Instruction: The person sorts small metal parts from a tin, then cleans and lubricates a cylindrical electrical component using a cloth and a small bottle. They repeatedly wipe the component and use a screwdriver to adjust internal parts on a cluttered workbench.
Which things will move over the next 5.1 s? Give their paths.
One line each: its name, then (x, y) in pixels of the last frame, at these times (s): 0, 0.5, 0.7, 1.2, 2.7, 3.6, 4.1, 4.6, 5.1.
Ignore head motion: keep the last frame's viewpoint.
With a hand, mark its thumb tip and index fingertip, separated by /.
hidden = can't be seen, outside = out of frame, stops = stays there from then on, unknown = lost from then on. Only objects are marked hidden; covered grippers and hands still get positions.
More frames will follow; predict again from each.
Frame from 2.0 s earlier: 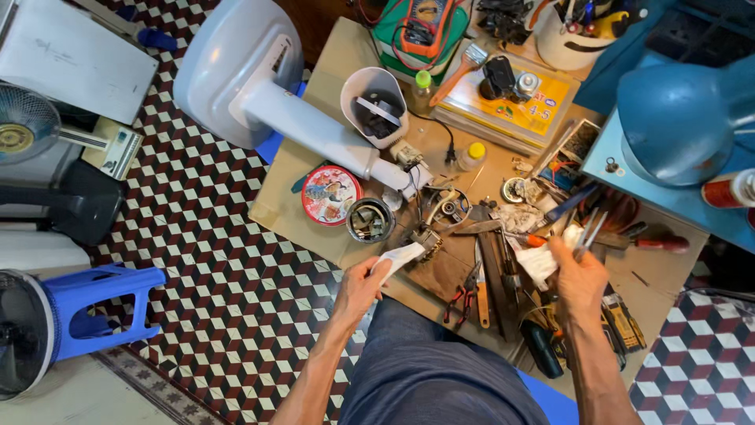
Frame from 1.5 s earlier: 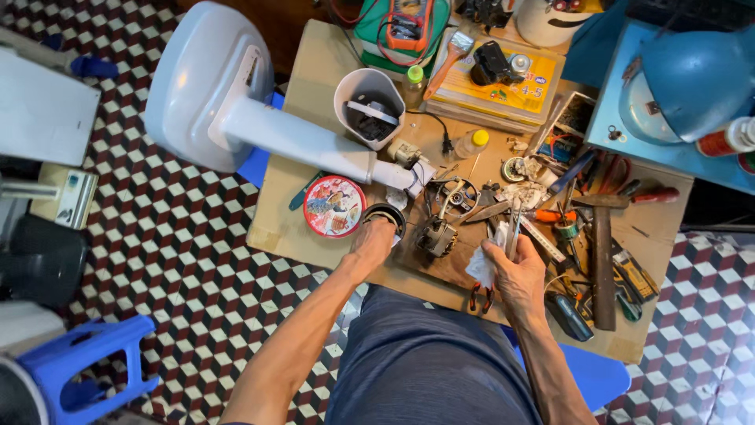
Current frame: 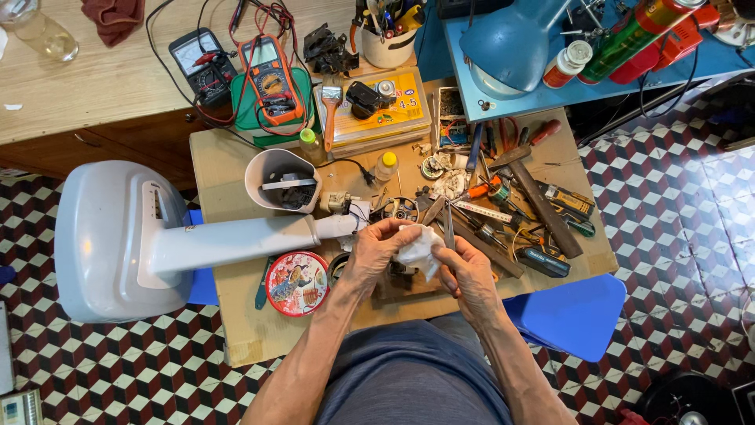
metal tweezers: (449, 229) (448, 223) (483, 230) (422, 250) (411, 251) (456, 251) (453, 249) (457, 246) (442, 265)
white tissue wad: (420, 250) (425, 258) (448, 251) (385, 260) (399, 261) (442, 257) (426, 260) (432, 262) (425, 256)
torn white tissue scrap: hidden hidden (357, 238) hidden (349, 275) stops
left hand: (415, 230)/(418, 227) (411, 247)/(412, 243) (340, 244)/(340, 238) (355, 283)/(356, 283) (391, 282)/(389, 282) (362, 278)/(357, 266) (417, 252)/(421, 252) (420, 263)/(422, 252) (415, 260)/(421, 255)
right hand: (436, 246)/(433, 246) (434, 238)/(430, 243) (466, 234)/(466, 241) (406, 260)/(402, 258) (406, 262)/(402, 265) (437, 269)/(439, 279) (440, 265)/(433, 270) (440, 265)/(438, 265) (454, 258)/(428, 263)

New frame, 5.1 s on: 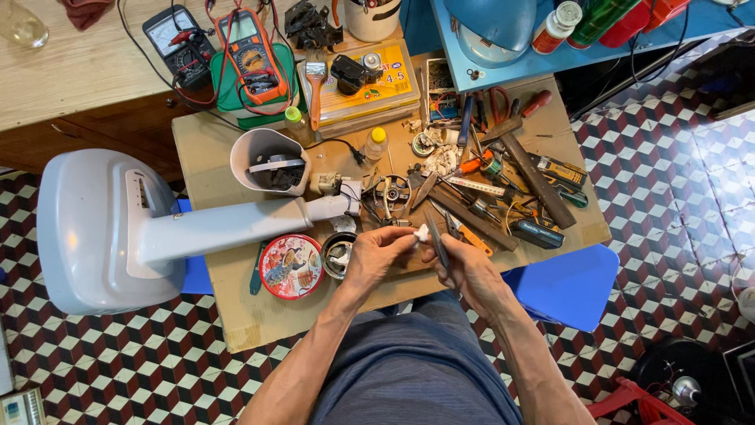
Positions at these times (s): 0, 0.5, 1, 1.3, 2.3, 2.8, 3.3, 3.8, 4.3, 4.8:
metal tweezers: (438, 242) (430, 238) (426, 235) (427, 218) (420, 153) (451, 147) (493, 147) (556, 139) (512, 117) (497, 124)
white tissue wad: (421, 234) (411, 226) (413, 222) (413, 207) (402, 148) (443, 132) (496, 126) (561, 121) (511, 101) (495, 106)
small clear plastic bottle: (375, 146) (375, 146) (375, 146) (375, 146) (375, 146) (381, 157) (473, 187) (533, 169) (513, 153) (501, 158)
yellow bottle cap: (377, 135) (377, 135) (377, 135) (377, 135) (377, 135) (378, 143) (457, 160) (567, 125) (552, 112) (520, 128)
left hand: (411, 238)/(417, 234) (400, 224)/(409, 225) (407, 221)/(411, 218) (409, 204)/(410, 203) (392, 145)/(400, 146) (387, 144)/(376, 130) (471, 168)/(463, 144) (623, 119)/(572, 98) (587, 120)/(559, 83) (553, 125)/(521, 107)
right hand: (450, 234)/(424, 241) (440, 250)/(438, 235) (436, 245)/(439, 241) (437, 228)/(439, 221) (427, 155)/(429, 162) (452, 150)/(442, 166) (500, 156)/(479, 163) (561, 150)/(543, 147) (520, 129)/(507, 135) (504, 130)/(495, 137)

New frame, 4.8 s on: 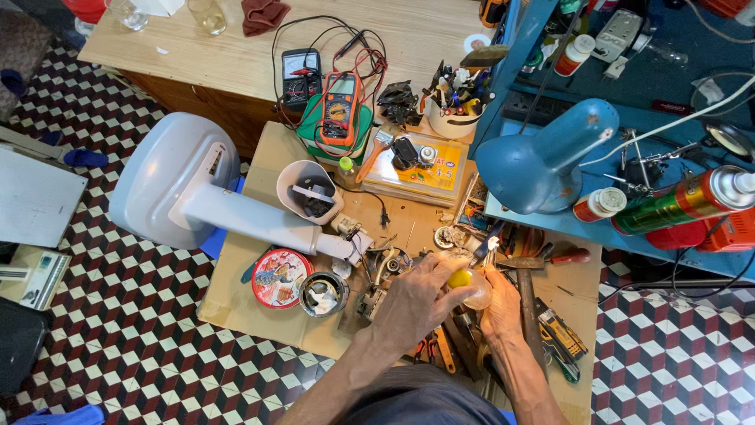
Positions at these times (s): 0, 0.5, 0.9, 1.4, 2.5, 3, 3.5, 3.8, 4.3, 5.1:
metal tweezers: (488, 259) (487, 259) (486, 259) (485, 259) hidden hidden (440, 242) (434, 228) (419, 203) (428, 208)
white tissue wad: (493, 243) (477, 244) (476, 242) (475, 240) (459, 244) (453, 242) (427, 235) (422, 223) (410, 193) (420, 198)
small clear plastic bottle: (473, 289) (454, 287) (455, 281) (422, 234) (430, 232) (428, 235) (406, 236) (410, 233) (409, 208) (411, 211)
yellow bottle cap: (460, 279) (415, 256) (421, 289) hidden hidden hidden hidden hidden hidden hidden
left hand: (474, 293)/(462, 264) (428, 254)/(417, 263) (442, 297)/(441, 258) (417, 249)/(415, 215) (403, 224)/(423, 204) (409, 241)/(413, 213) (400, 243)/(403, 213) (405, 245)/(405, 219) (415, 213)/(407, 192) (415, 216)/(404, 194)
right hand: (491, 267)/(482, 269) (474, 266)/(463, 266) (473, 262)/(460, 260) (495, 268)/(488, 287) (463, 251)/(472, 260) (461, 254)/(470, 264) (452, 254)/(460, 257) (440, 237)/(451, 249) (422, 204)/(430, 220) (429, 211)/(431, 228)

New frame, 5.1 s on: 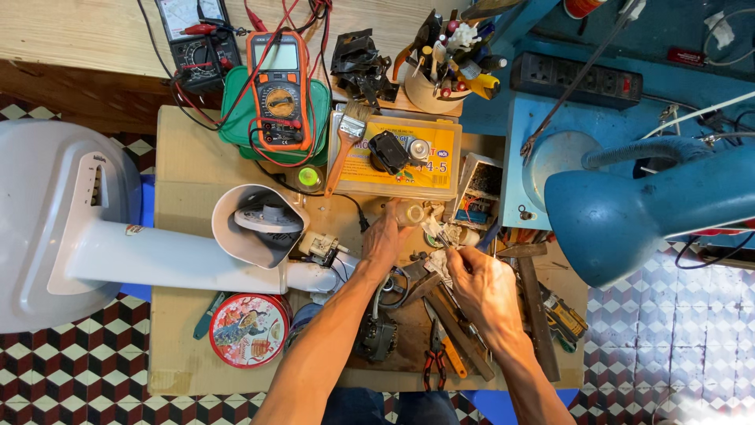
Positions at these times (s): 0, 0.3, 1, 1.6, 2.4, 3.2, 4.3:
metal tweezers: (449, 244) (476, 272) (471, 281) (458, 310) (476, 339) (477, 340) hidden
white tissue wad: (436, 230) (467, 256) (463, 261) (446, 293) (461, 327) (462, 327) hidden
small clear plastic bottle: (406, 214) (418, 212) (379, 213) (347, 218) stops
yellow bottle cap: hidden (379, 223) (384, 229) (389, 235) stops
fan motor stator with copper windings: (377, 339) (377, 339) (377, 339) (377, 339) (374, 331) (393, 318) (386, 320)
left hand: (415, 225)/(397, 198) (393, 228)/(377, 210) (392, 221)/(373, 203) (357, 238)/(328, 213) (395, 341)/(352, 318) (371, 321)/(378, 304) (372, 319)/(373, 299)
right hand: (454, 252)/(456, 268) (476, 278)/(471, 283) (478, 293)/(466, 305) (464, 323)/(461, 330) (487, 351)/(483, 353) (489, 352)/(481, 355) (401, 319)/(407, 324)

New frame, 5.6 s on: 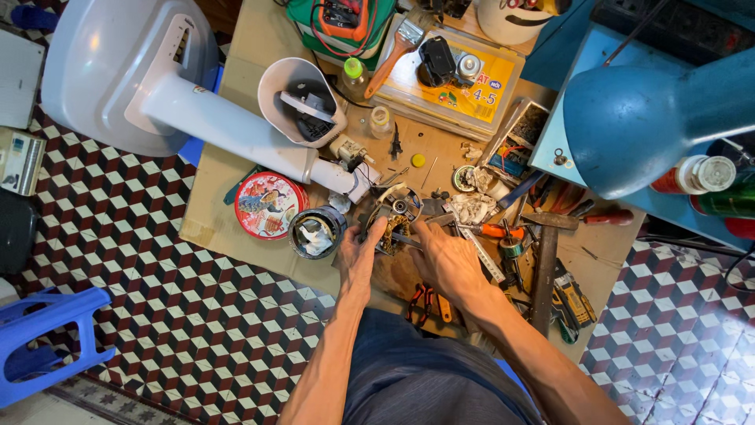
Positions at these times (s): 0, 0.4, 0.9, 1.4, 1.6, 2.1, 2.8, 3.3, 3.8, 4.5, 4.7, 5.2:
metal tweezers: (407, 240) hidden hidden hidden hidden hidden hidden hidden (414, 256) (401, 254) (395, 253) (387, 246)
left hand: (380, 224)/(370, 224) (385, 225)/(374, 227) (384, 225)/(368, 222) (394, 231)/(367, 222) (394, 233)/(371, 224) (391, 235)/(363, 221) (382, 231)/(365, 221) (379, 231)/(365, 217) (355, 225)/(365, 221) (357, 229)/(367, 222) (356, 229)/(365, 221) (350, 227)/(363, 220)
right hand: (414, 250)/(417, 237) (413, 244)/(415, 243) (419, 255)/(412, 237) (413, 249)/(422, 239) (417, 258)/(418, 247) (408, 246)/(411, 256) (397, 255)/(404, 257) (403, 251)/(403, 255) (431, 269)/(426, 269) (404, 259)/(410, 259) (398, 256)/(407, 257) (391, 251)/(398, 256)

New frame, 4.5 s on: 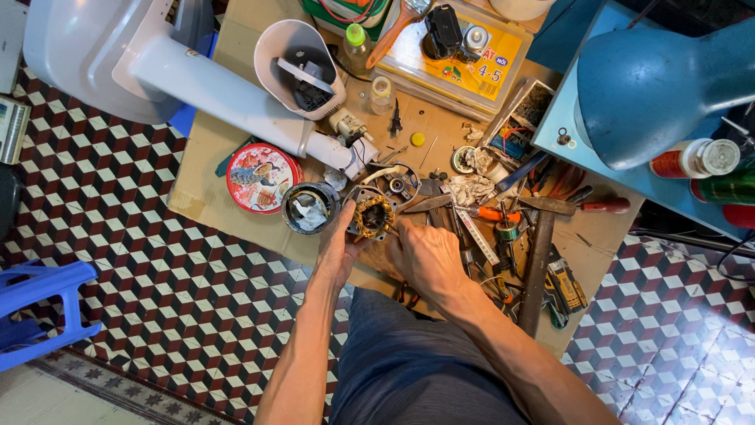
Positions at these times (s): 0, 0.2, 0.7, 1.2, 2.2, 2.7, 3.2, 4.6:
metal tweezers: (393, 231) (387, 229) (379, 221) (380, 219) (383, 218) (383, 225) stops
right hand: (396, 236)/(402, 237) (390, 233)/(399, 235) (383, 227)/(391, 232) (386, 224)/(390, 232) (390, 222)/(390, 226) (398, 248)/(395, 228) (396, 223)/(395, 233) (391, 228)/(396, 220)

